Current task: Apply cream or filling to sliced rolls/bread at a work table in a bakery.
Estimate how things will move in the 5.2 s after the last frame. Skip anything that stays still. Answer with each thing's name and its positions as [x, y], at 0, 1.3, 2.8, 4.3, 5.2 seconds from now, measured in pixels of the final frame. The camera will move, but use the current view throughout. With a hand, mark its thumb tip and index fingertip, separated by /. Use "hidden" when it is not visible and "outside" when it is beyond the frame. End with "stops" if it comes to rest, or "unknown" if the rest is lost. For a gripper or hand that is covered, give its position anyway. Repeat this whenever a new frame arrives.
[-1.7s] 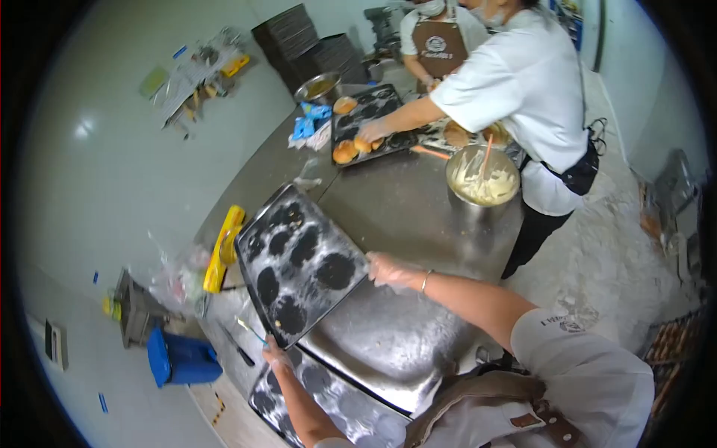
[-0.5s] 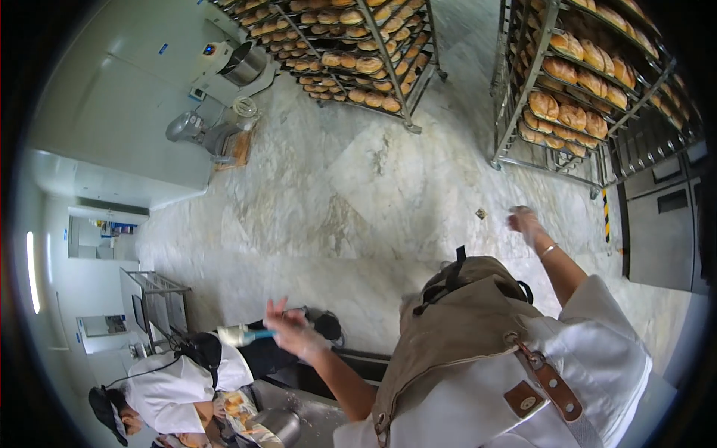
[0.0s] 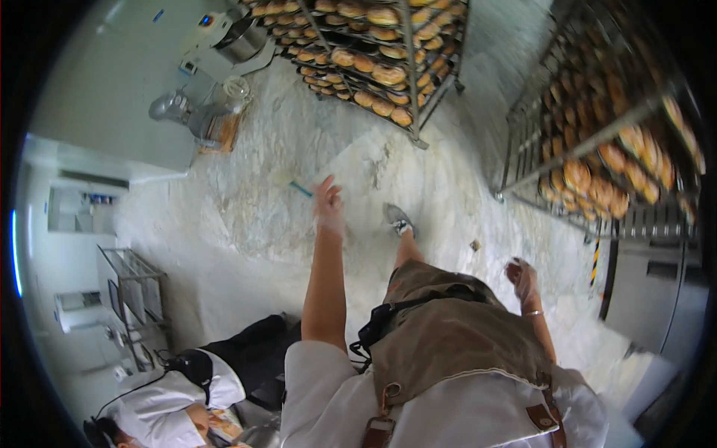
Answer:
blue-handled spatula: [296, 186] [394, 148] [359, 320] [259, 283] [275, 235]
black baking tray of rolls: hidden [422, 127] [382, 240] [272, 261] [270, 257]
sliced golden bread roll: hidden [422, 152] [394, 297] [273, 244] [277, 236]
sliced golden bread roll: hidden [438, 133] [402, 262] [269, 244] [267, 237]
sliced golden bread roll: hidden [408, 139] [367, 299] [282, 266] [279, 257]
left hand: [316, 183]/[330, 177] [403, 156]/[400, 153] [370, 312]/[369, 316] [262, 272]/[263, 275] [281, 237]/[277, 239]
right hand: [521, 259]/[513, 258] [456, 164]/[452, 167] [420, 221]/[419, 221] [284, 235]/[288, 235] [269, 233]/[272, 230]

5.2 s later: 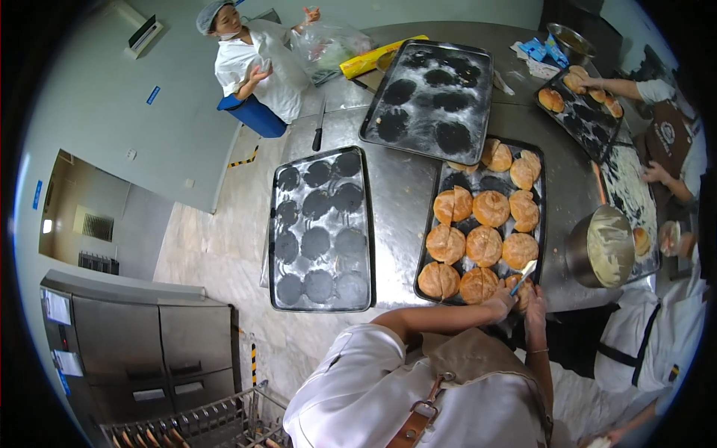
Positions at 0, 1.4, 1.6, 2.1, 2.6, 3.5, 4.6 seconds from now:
blue-handled spatula: [522, 279] [585, 223] [595, 231] [616, 248] [641, 239] [615, 243] [614, 256]
sliced golden bread roll: [519, 292] [606, 274] [612, 297] [605, 339] [646, 290] [616, 287] [657, 251]
left hand: [515, 299]/[515, 278] [589, 253]/[585, 230] [590, 244]/[585, 230] [610, 244]/[608, 243] [631, 238]/[633, 231] [576, 256]/[599, 235] [588, 253]/[614, 245]
right hand: [530, 288]/[533, 283] [605, 298]/[611, 275] [601, 306]/[621, 293] [615, 347]/[612, 327] [650, 309]/[649, 288] [630, 308]/[631, 270] [645, 246]/[637, 225]

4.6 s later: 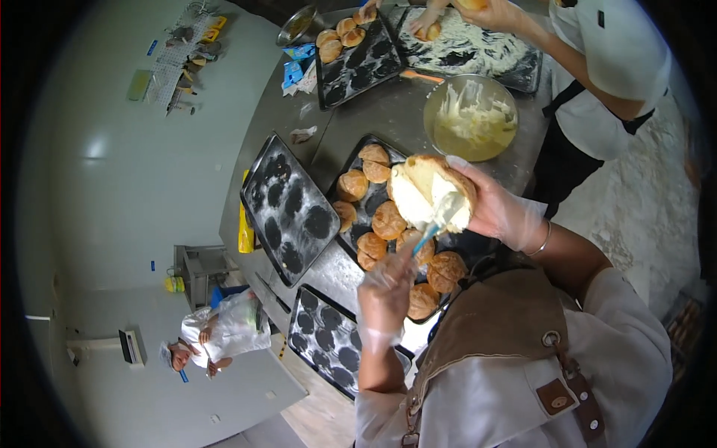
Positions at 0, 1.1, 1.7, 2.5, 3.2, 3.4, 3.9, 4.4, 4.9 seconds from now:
blue-handled spatula: [434, 227] [319, 269] [323, 244] [326, 249] [374, 233] [409, 225] [370, 253] [393, 235] [442, 223]
sliced golden bread roll: [432, 194] [393, 223] [352, 103] [419, 35] [394, 91] [394, 91] [394, 91] hidden hidden
sliced golden bread roll: [417, 246] [417, 246] [417, 246] [417, 246] [417, 246] [430, 227] [405, 242] [442, 230] [458, 180]
left hand: [404, 268]/[409, 239] [331, 292]/[330, 280] [331, 268]/[333, 256] [352, 263]/[342, 253] [394, 241]/[393, 234] [421, 243]/[417, 235] [390, 263]/[388, 247] [392, 262]/[382, 240] [423, 260]/[422, 232]
right hand: [454, 160]/[421, 165] [437, 189]/[402, 189] [373, 93]/[363, 79] [422, 39]/[424, 31] [374, 169]/[369, 163] [422, 220]/[427, 210] [405, 230]/[405, 218] [464, 203]/[428, 207] [490, 152]/[450, 151]

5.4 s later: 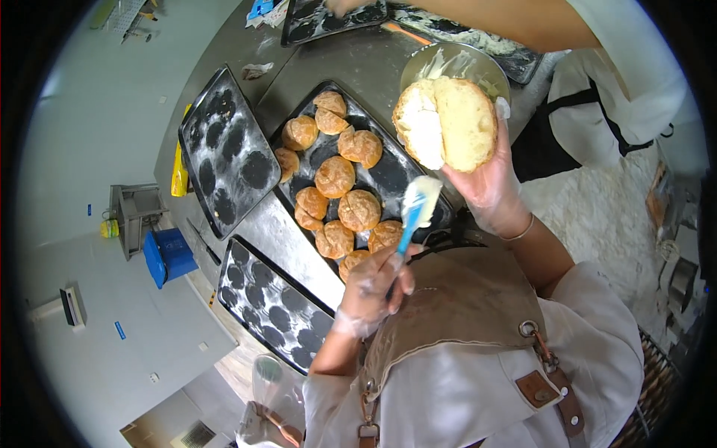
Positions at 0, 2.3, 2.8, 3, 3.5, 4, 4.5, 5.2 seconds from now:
blue-handled spatula: [414, 215] [459, 94] [467, 176] [418, 122] [265, 212] [243, 242] [248, 211] [248, 191]
sliced golden bread roll: [445, 123] [547, 152] [486, 118] [457, 142] [347, 96] outside outside outside
left hand: [392, 249]/[413, 246] [436, 112]/[443, 112] [412, 200]/[437, 175] [384, 154]/[395, 127] [268, 241]/[266, 224] [260, 257]/[257, 247] [287, 224]/[267, 216] [287, 197]/[266, 196]
right hand: [499, 108]/[450, 87] [575, 153]/[548, 128] [513, 101]/[469, 85] [497, 113]/[451, 101] [421, 49]/[376, 46] outside outside outside

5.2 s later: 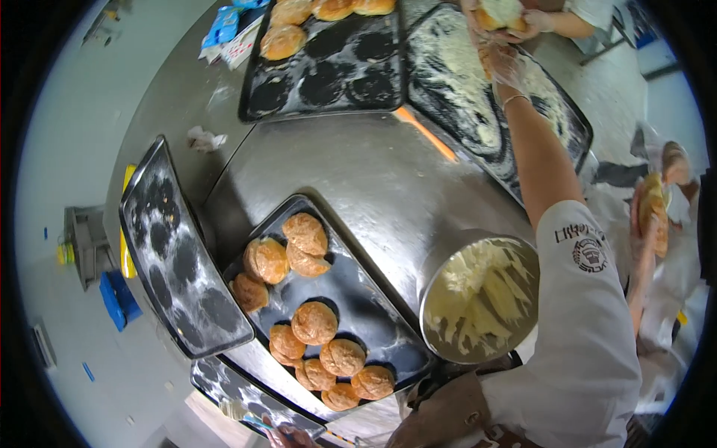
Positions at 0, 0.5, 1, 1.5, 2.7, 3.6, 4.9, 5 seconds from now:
blue-handled spatula: [247, 417] [269, 418] [349, 418] [333, 411] [280, 377] outside [526, 347] [525, 354]
black baking tray of rolls: [327, 305] [327, 305] [327, 305] [341, 297] [321, 239] stops
sliced golden bread roll: [493, 58] [511, 52] [409, 353] [409, 353] hidden hidden hidden hidden
sliced golden bread roll: [373, 382] [373, 382] [373, 382] [362, 382] [308, 320] outside [535, 433] [539, 429]
left hand: [293, 427]/[266, 416] [292, 422]/[288, 415] [363, 413]/[360, 407] [347, 400]/[340, 389] [302, 361]/[292, 351] outside [497, 364]/[497, 350] [515, 331]/[512, 319]
right hand: [497, 46]/[507, 47] [493, 40]/[492, 42] [311, 211]/[298, 201] [340, 151]/[335, 148] [325, 271]/[322, 265] outside [561, 428]/[546, 420] [567, 421]/[552, 415]

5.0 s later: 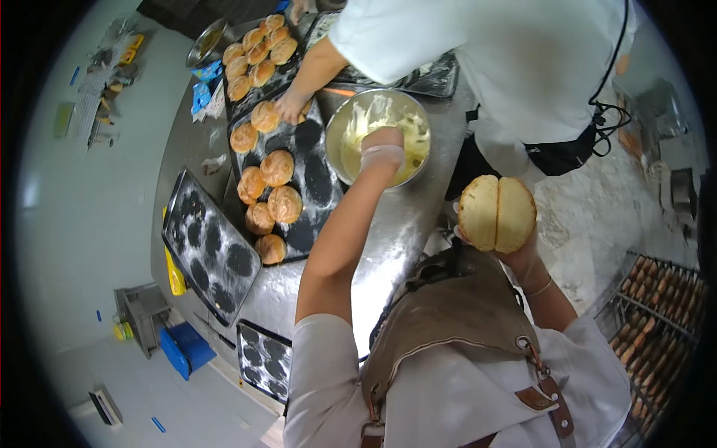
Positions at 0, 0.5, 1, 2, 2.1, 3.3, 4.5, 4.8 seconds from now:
blue-handled spatula: [392, 143] [390, 158] [388, 259] [367, 296] [362, 294] [241, 307] [239, 293] [245, 301]
sliced golden bread roll: [496, 214] [478, 199] [411, 204] [362, 231] [361, 237] [332, 311] [317, 43] [335, 54]
left hand: [392, 146]/[393, 144] [370, 181]/[374, 174] [339, 293]/[356, 269] [343, 325]/[347, 310] [336, 320]/[337, 305] [247, 336]/[247, 325] [252, 301]/[259, 295] [256, 305]/[264, 302]
right hand: [524, 189]/[485, 184] [506, 176]/[477, 166] [440, 168]/[396, 173] [386, 192]/[346, 200] [384, 198]/[343, 207] [331, 277]/[305, 292] [313, 39]/[310, 34] [326, 58]/[332, 47]

